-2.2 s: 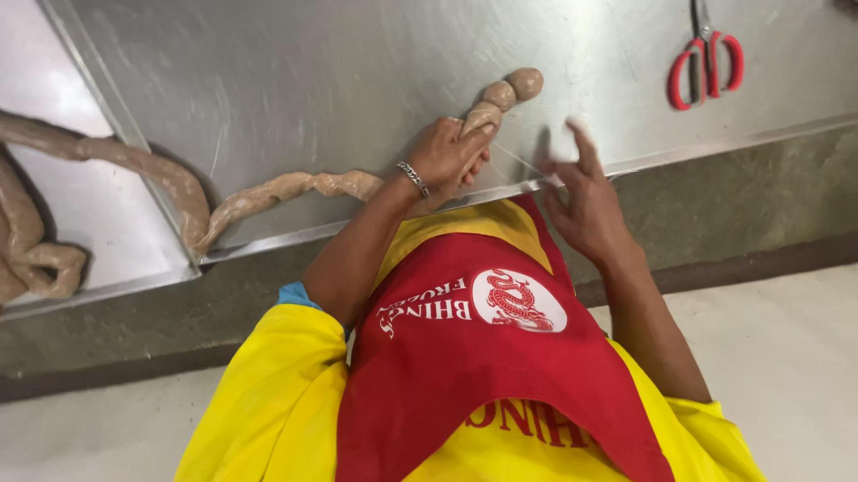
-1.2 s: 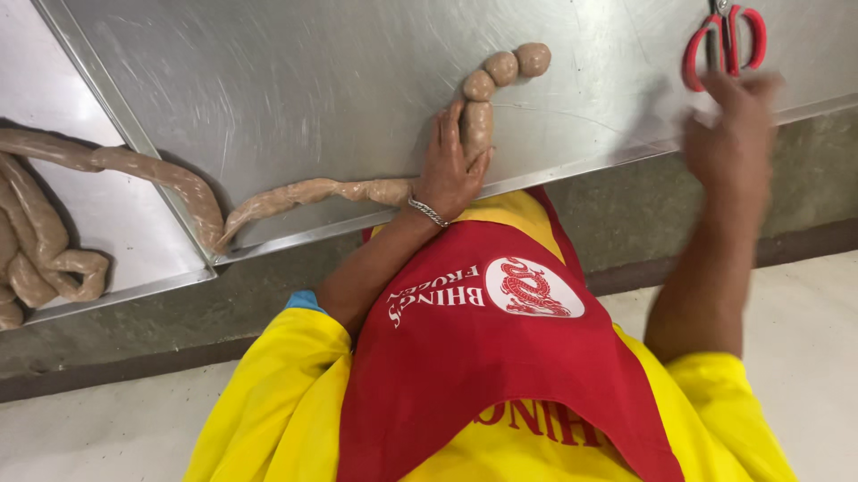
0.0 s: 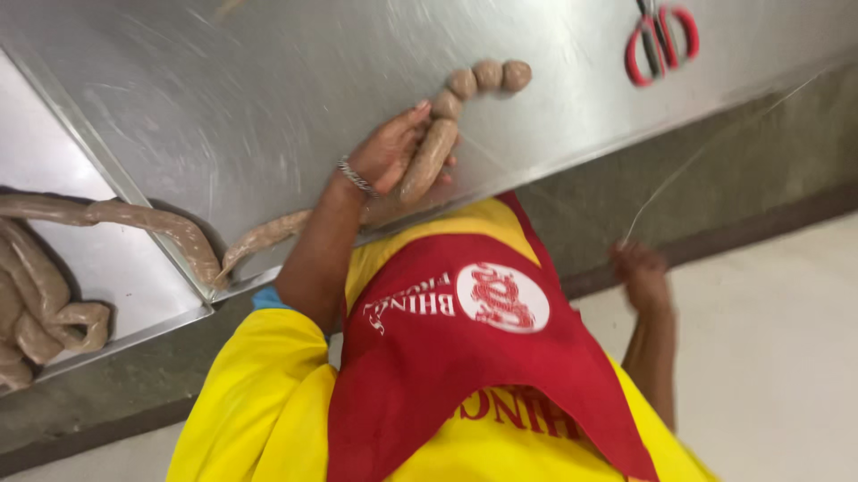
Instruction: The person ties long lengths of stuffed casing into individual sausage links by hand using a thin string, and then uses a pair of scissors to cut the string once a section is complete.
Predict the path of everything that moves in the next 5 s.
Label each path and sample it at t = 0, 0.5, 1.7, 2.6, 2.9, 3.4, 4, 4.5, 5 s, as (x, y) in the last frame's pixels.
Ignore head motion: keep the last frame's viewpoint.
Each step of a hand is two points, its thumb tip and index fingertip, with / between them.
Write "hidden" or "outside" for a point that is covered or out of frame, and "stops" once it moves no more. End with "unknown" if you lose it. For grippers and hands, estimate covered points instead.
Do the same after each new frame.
long stuffed sausage casing: (434, 147) (424, 133) (425, 148) (405, 175) (419, 171) (443, 150) (432, 157) (433, 153) (445, 156)
thin white string: (630, 230) hidden hidden (501, 232) (625, 230) (608, 213) (574, 176) (568, 211) (546, 214)
left hand: (417, 118)/(438, 130) (429, 139)/(435, 149) (441, 160)/(426, 141) (419, 134)/(421, 151) (402, 132)/(408, 147) (446, 153)/(449, 164) (433, 134)/(441, 143) (426, 124)/(435, 135) (442, 128)/(456, 129)
right hand: (621, 251)/(614, 257) (437, 186)/(384, 158) (577, 128)/(595, 65) (571, 255)/(568, 248) (586, 244)/(590, 251) (507, 91)/(534, 49) (634, 185)/(627, 183) (613, 215)/(615, 226) (463, 122)/(413, 88)

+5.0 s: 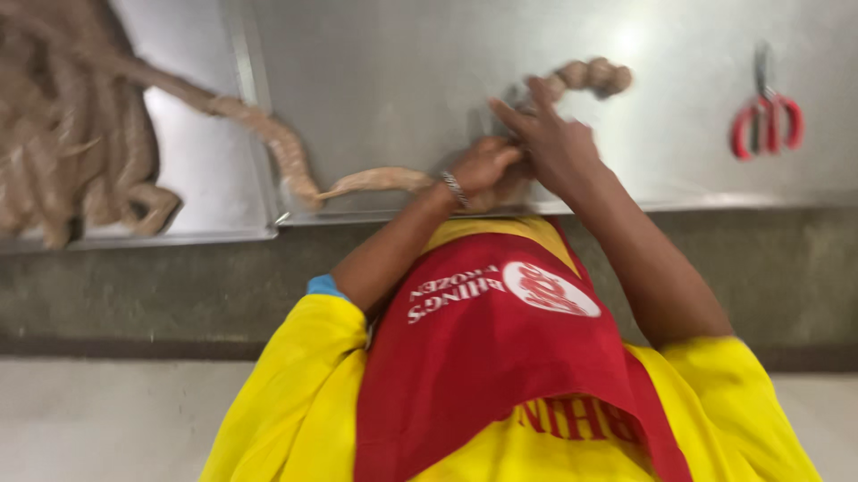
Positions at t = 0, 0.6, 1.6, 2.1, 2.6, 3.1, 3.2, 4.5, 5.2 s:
long stuffed sausage casing: (512, 177) (509, 161) (504, 188) (512, 177) (496, 177) (492, 183) (488, 180) (489, 157) (532, 174)
thin white string: (620, 248) (636, 222) (601, 215) (587, 212) (617, 276) (619, 190) (619, 190) (619, 190) (684, 199)
left hand: (520, 150)/(530, 156) (515, 144)/(525, 152) (522, 164)/(526, 171) (513, 138)/(529, 152) (503, 143)/(508, 157) (470, 224)/(457, 169) (462, 217)/(444, 177) (467, 190)/(447, 170) (394, 222)/(374, 186)
right hand: (542, 151)/(509, 105) (711, 261)/(711, 262) (552, 125)/(534, 75) (599, 236)/(598, 219) (645, 325)/(635, 323) (725, 216)/(759, 216) (730, 177)/(773, 166) (638, 108)/(653, 104) (743, 253)/(764, 261)

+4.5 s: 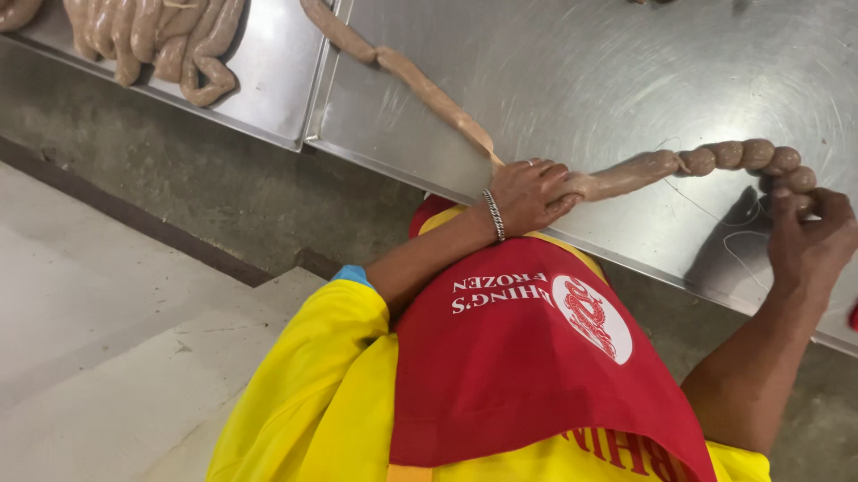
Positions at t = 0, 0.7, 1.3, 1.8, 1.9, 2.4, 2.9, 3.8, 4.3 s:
long stuffed sausage casing: (610, 181) (642, 216) (665, 213) (645, 200) (640, 201) (616, 207) (677, 190) (678, 170) (673, 178)
thin white string: (724, 230) (787, 307) (824, 231) (824, 231) (824, 231) (797, 429) outside outside outside
left hand: (579, 203)/(567, 175) (489, 202)/(484, 160) (547, 199)/(547, 192) (558, 205)/(559, 175) (562, 201)/(563, 170) (534, 190)/(534, 167) (660, 223)/(668, 161) (703, 172)/(687, 185) (704, 173)/(674, 193)
right hand: (786, 199)/(803, 202) (814, 385)/(831, 402) (547, 211)/(570, 181) (652, 227)/(720, 212) (671, 239)/(746, 233) outside (760, 272)/(792, 260) (809, 328)/outside (669, 248)/(690, 202)

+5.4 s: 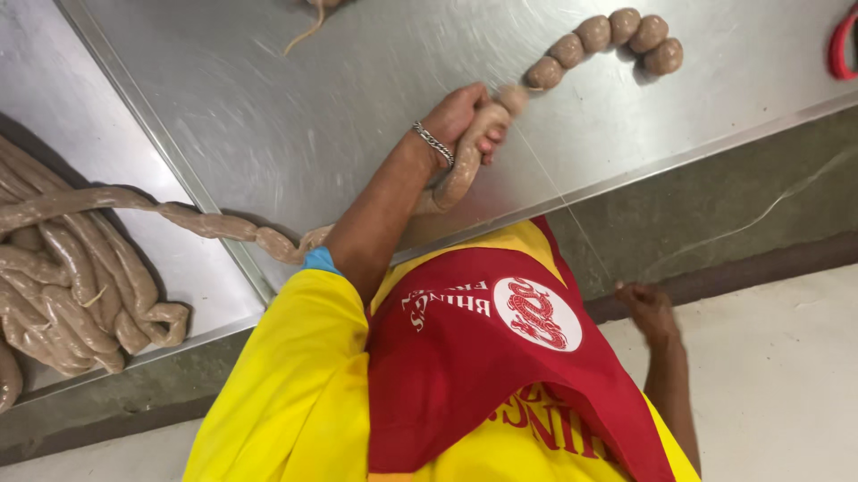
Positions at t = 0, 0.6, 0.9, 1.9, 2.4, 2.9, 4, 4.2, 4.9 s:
long stuffed sausage casing: (472, 145) (475, 161) (470, 161) (478, 172) (450, 163) (466, 164) (453, 160) (455, 158) (442, 176)
thin white string: (590, 248) hidden hidden (648, 260) (620, 256) (590, 251) (464, 209) (650, 244) (614, 241)
left hand: (496, 100)/(504, 122) (505, 124)/(504, 138) (505, 121)/(496, 144) (463, 145)/(490, 135) (472, 132)/(484, 140) (482, 133)/(491, 154) (471, 140)/(472, 164) (469, 137)/(471, 163) (432, 133)/(465, 146)
right hand: (629, 283)/(637, 300) (601, 89)/(632, 66) (534, 199)/(536, 146) (765, 283)/(732, 286) (478, 194)/(433, 163) (654, 294)/(644, 287) (509, 204)/(496, 150) (684, 268)/(683, 258) (697, 278)/(693, 273)

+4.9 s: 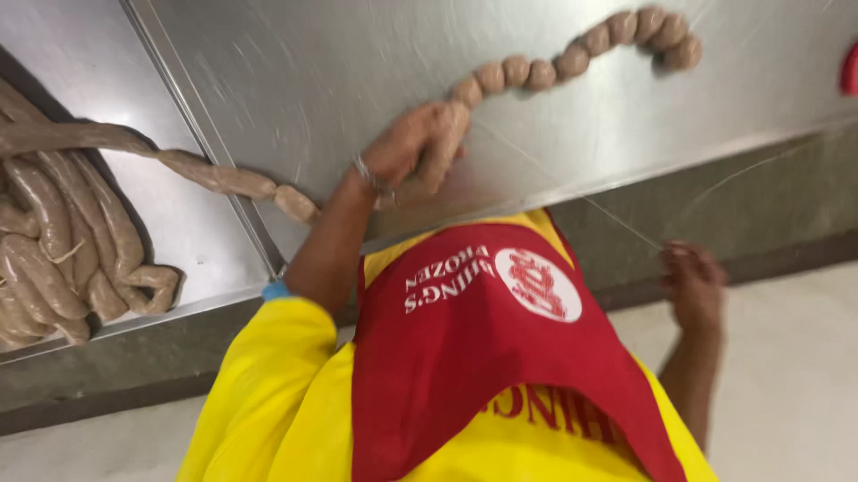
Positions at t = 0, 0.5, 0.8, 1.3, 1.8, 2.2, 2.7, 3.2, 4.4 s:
long stuffed sausage casing: (446, 138) (446, 118) (453, 115) (434, 143) (444, 142) (440, 130) (435, 156) (444, 147) (458, 157)
thin white string: (610, 214) (611, 209) (612, 200) (665, 227) (661, 187) (656, 140) (499, 177) (590, 182) (629, 190)
left hand: (440, 89)/(470, 108) (465, 109)/(463, 137) (465, 114)/(461, 150) (447, 107)/(456, 125) (454, 153)/(438, 127) (456, 148)/(452, 159) (448, 126)/(455, 146) (437, 126)/(445, 136) (459, 113)/(463, 122)
right hand: (681, 256)/(676, 250) (473, 145)/(450, 117) (735, 241)/(708, 228) (606, 264)/(600, 255) (693, 79)/(757, 13) (484, 191)/(455, 150) (619, 272)/(611, 260) (741, 197)/(723, 199) (686, 229)/(681, 227)

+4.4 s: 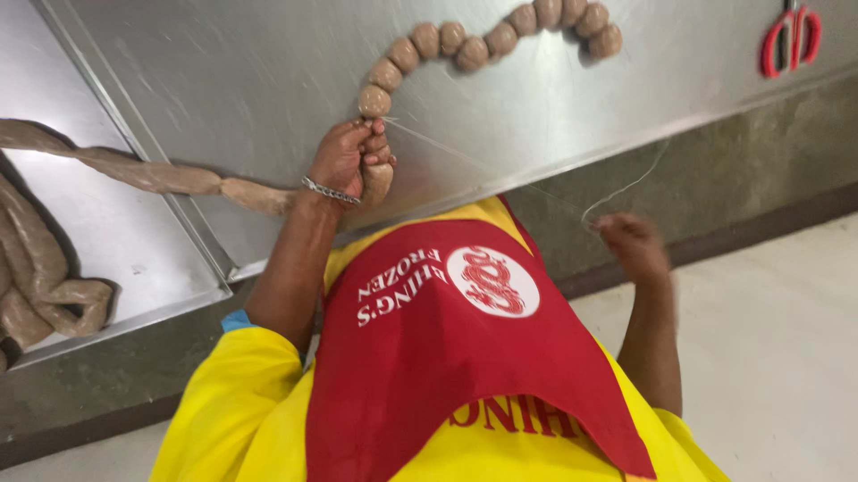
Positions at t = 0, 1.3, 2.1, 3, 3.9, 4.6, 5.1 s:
long stuffed sausage casing: (377, 167) (374, 148) (379, 163) (371, 142) (373, 173) (274, 175) (249, 170)
thin white string: (536, 190) (443, 165) (552, 202) (482, 156) (482, 156) (482, 156) hidden
red-handled scissors: (790, 29) (790, 29) (790, 29) (715, 72) (413, 186) (666, 69) (649, 74)
left hand: (373, 124)/(377, 132) (367, 109)/(383, 118) (377, 124)/(385, 134) (374, 153)/(382, 146) (376, 165)/(382, 180) (374, 159)/(387, 160) (352, 162)/(368, 163)
right hand: (602, 224)/(599, 223) (498, 192)/(488, 173) (634, 213)/(628, 226) (705, 109)/(717, 115) (423, 222)/(448, 201) (653, 83)/(664, 99) (500, 52)/(505, 46)

